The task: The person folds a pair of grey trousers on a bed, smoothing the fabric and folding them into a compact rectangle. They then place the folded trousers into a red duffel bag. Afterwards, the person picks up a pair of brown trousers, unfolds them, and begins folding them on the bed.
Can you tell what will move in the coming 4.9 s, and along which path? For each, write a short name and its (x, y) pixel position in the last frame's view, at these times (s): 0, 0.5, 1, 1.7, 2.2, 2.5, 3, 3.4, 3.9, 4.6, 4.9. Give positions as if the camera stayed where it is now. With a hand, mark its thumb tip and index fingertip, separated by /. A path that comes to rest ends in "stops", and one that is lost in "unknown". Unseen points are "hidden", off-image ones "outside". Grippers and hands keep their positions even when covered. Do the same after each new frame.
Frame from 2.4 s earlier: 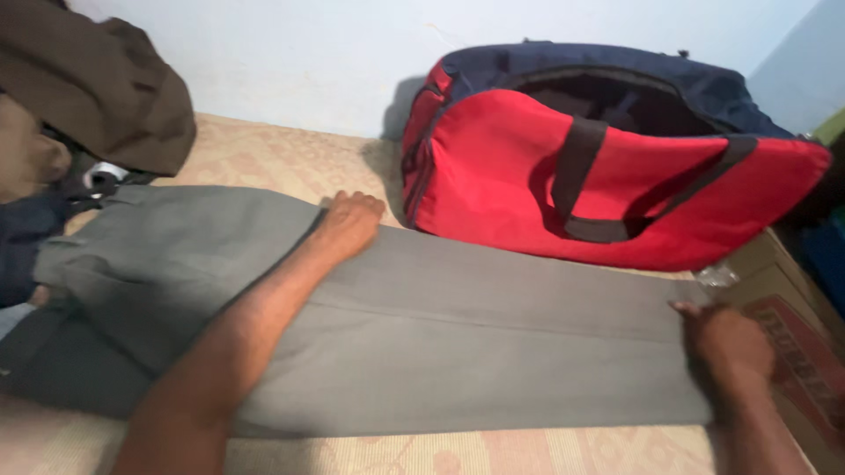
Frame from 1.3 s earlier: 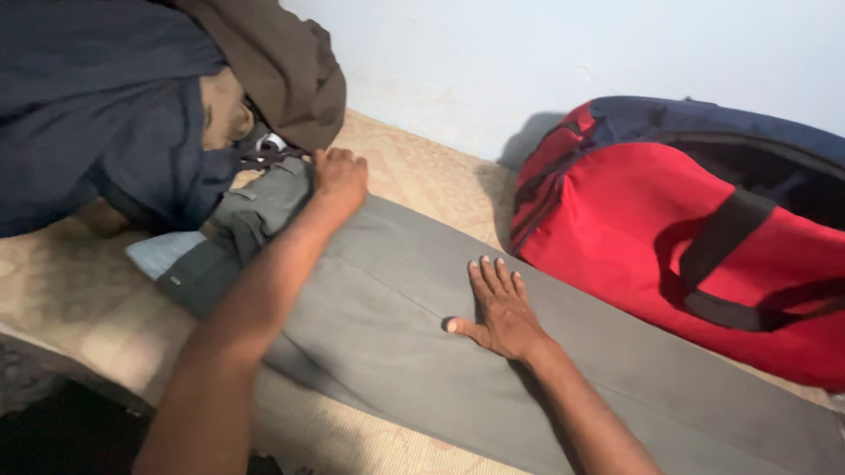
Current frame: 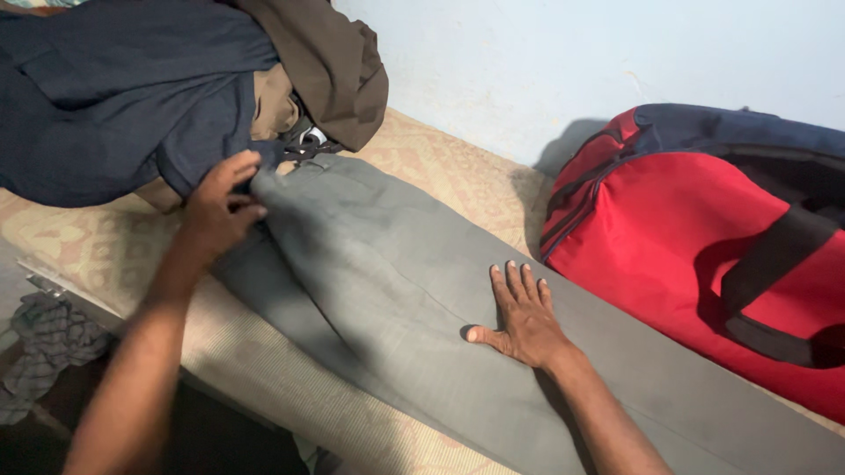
grey trousers: (482, 336) (483, 337) (489, 337) (495, 339) (495, 344) (497, 344) (498, 342) (497, 340) (488, 344) (479, 344) (464, 337)
left hand: (264, 207)/(256, 161) (405, 393)/(421, 371) (427, 423)/(435, 411) (282, 232)/(296, 206) (280, 216)/(282, 180) (289, 204)/(296, 167) (257, 227)/(252, 204) (262, 209)/(244, 198) (338, 196)/(321, 177) (310, 176)/(294, 186) (297, 176)/(275, 190)
right hand: (467, 339)/(497, 268) (465, 342)/(498, 270) (471, 336)/(496, 272) (401, 417)/(416, 316) (400, 422)/(416, 316) (429, 368)/(468, 286) (441, 373)/(469, 289) (426, 390)/(451, 298) (425, 389)/(450, 299) (440, 361)/(472, 286) (444, 360)/(474, 284)

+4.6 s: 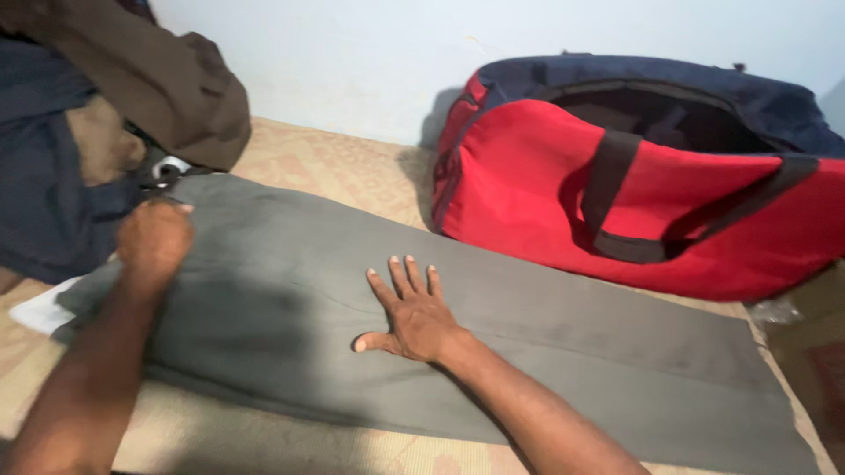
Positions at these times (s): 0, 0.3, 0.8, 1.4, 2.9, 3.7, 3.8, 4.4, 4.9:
grey trousers: (403, 323) (389, 321) (375, 324) (386, 331) (377, 325) (369, 327) (374, 328) (379, 335) (399, 324)
left hand: (183, 204)/(168, 219) (168, 208)/(149, 229) (183, 226)/(161, 231) (447, 287)/(450, 250) (484, 457)/(484, 427) (475, 468)/(478, 448) (468, 468)/(476, 436) (473, 443)/(466, 402) (379, 277)/(381, 236)
right hand: (356, 354)/(374, 272) (360, 351)/(377, 269) (550, 321)/(581, 289) (504, 343)/(519, 293) (742, 391)/(773, 416) (747, 395)/(774, 422) (755, 399)/(781, 431) (718, 366)/(761, 359) (425, 309)/(443, 259)

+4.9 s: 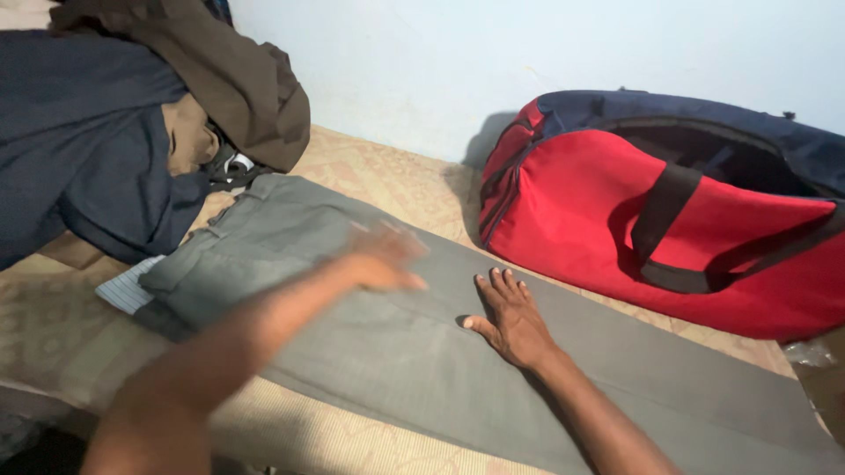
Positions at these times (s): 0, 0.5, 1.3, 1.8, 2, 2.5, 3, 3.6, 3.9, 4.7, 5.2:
grey trousers: (436, 336) (434, 336) (428, 323) (423, 315) (424, 313) (433, 313) (438, 325) (442, 337) (437, 335) (429, 337) (422, 334)
left hand: (419, 288)/(420, 248) (249, 199)/(241, 192) (235, 215)/(216, 208) (235, 222)/(225, 207) (233, 221)/(224, 207) (250, 188)/(253, 175) (337, 221)/(329, 196) (251, 203)/(227, 195) (232, 223)/(205, 212) (226, 217)/(209, 212) (224, 248)/(203, 213)
right hand: (464, 323)/(483, 275) (465, 327)/(480, 278) (462, 328)/(475, 278) (346, 396)/(357, 376) (343, 388)/(351, 376) (343, 396)/(353, 306) (344, 399)/(354, 311) (340, 433)/(336, 331) (341, 436)/(336, 331) (395, 349)/(412, 275) (429, 308)/(449, 254)

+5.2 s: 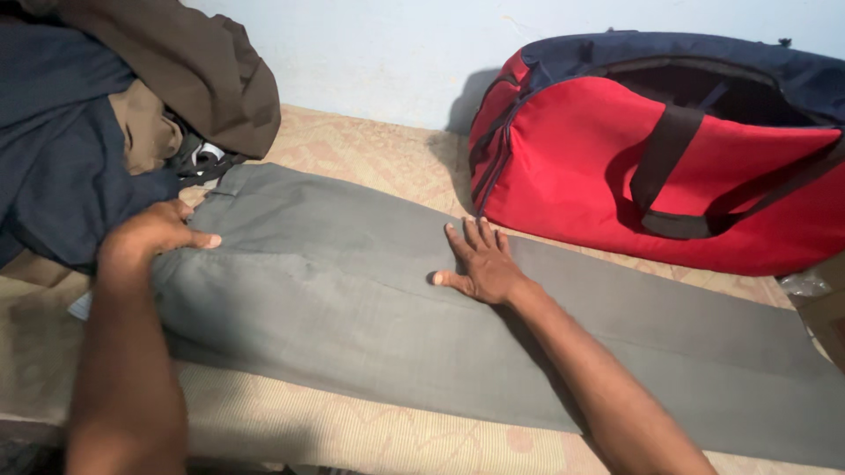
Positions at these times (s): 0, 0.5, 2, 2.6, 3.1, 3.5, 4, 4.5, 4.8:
grey trousers: (429, 310) (430, 318) (521, 348) (391, 307) (449, 330) (377, 321) (368, 323) (377, 317) (377, 314)
left hand: (214, 244)/(186, 209) (207, 235)/(183, 227) (428, 247)/(405, 228) (261, 221)/(240, 228) (367, 230)/(336, 227) (266, 205)/(244, 209) (404, 239)/(426, 215) (401, 223)/(417, 225) (416, 213)/(419, 195)
right hand: (434, 284)/(449, 227) (348, 410)/(343, 312) (547, 315)/(556, 314) (392, 287)/(402, 267) (544, 321)/(535, 299) (450, 324)/(450, 300) (486, 273)/(484, 258) (463, 248)/(480, 191) (444, 237)/(438, 234)

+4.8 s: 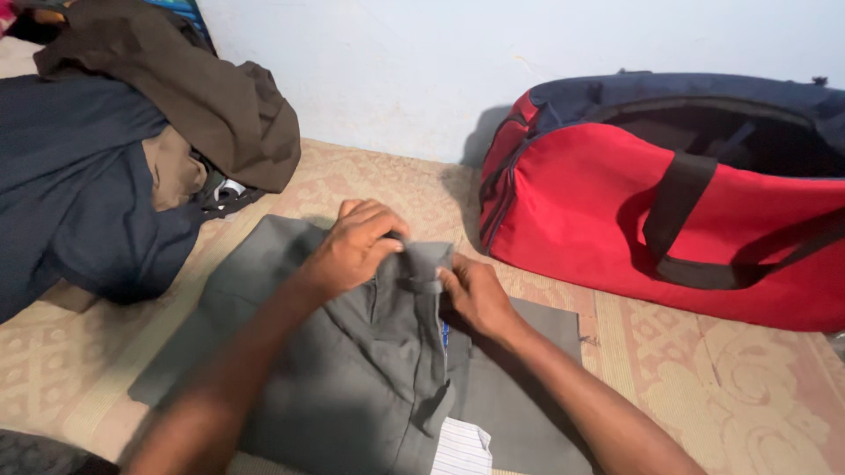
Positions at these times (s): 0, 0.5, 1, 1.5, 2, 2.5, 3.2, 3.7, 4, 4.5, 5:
grey trousers: (359, 354) (359, 354) (357, 355) (355, 356) (355, 359) (354, 357) (351, 354) (353, 354) (352, 355) (352, 352) (394, 340)
left hand: (399, 253)/(401, 235) (409, 274)/(424, 244) (384, 260)/(383, 240) (390, 259)/(402, 237) (399, 266)/(421, 256) (422, 280)/(419, 276) (444, 299)/(446, 275) (445, 312)/(452, 281) (447, 328)/(453, 283) (417, 308)/(423, 264) (312, 230)/(287, 235)
right hand: (434, 274)/(431, 270) (457, 285)/(457, 294) (475, 289)/(476, 305) (466, 267)/(472, 287) (437, 292)/(439, 257) (448, 359)/(432, 346) (475, 307)/(464, 293) (474, 288)/(474, 279) (476, 286)/(479, 287) (430, 354)/(431, 286) (534, 336)/(531, 284)

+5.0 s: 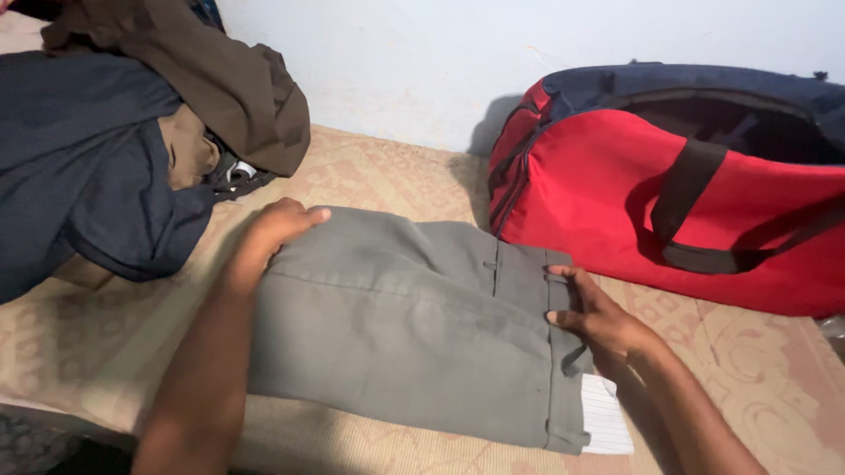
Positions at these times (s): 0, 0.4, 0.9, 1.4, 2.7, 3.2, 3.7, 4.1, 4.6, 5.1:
grey trousers: (409, 323) (417, 320) (421, 315) (423, 316) (399, 321) (408, 322) (418, 322) (411, 321) (407, 338) (397, 357)
left hand: (328, 215)/(302, 220) (316, 209)/(300, 200) (438, 238)/(438, 211) (446, 231)/(443, 206) (444, 289)/(446, 242) (430, 290)/(429, 250) (326, 245)/(286, 243) (308, 266)/(266, 252) (281, 274)/(271, 254) (293, 281)/(272, 269)
right hand: (549, 320)/(545, 271) (545, 319)/(548, 267) (440, 463)/(420, 371) (452, 437)/(446, 359) (531, 283)/(559, 237) (535, 322)/(569, 248) (554, 320)/(601, 266) (576, 374)/(600, 319) (587, 395)/(588, 344) (571, 369)/(599, 330)

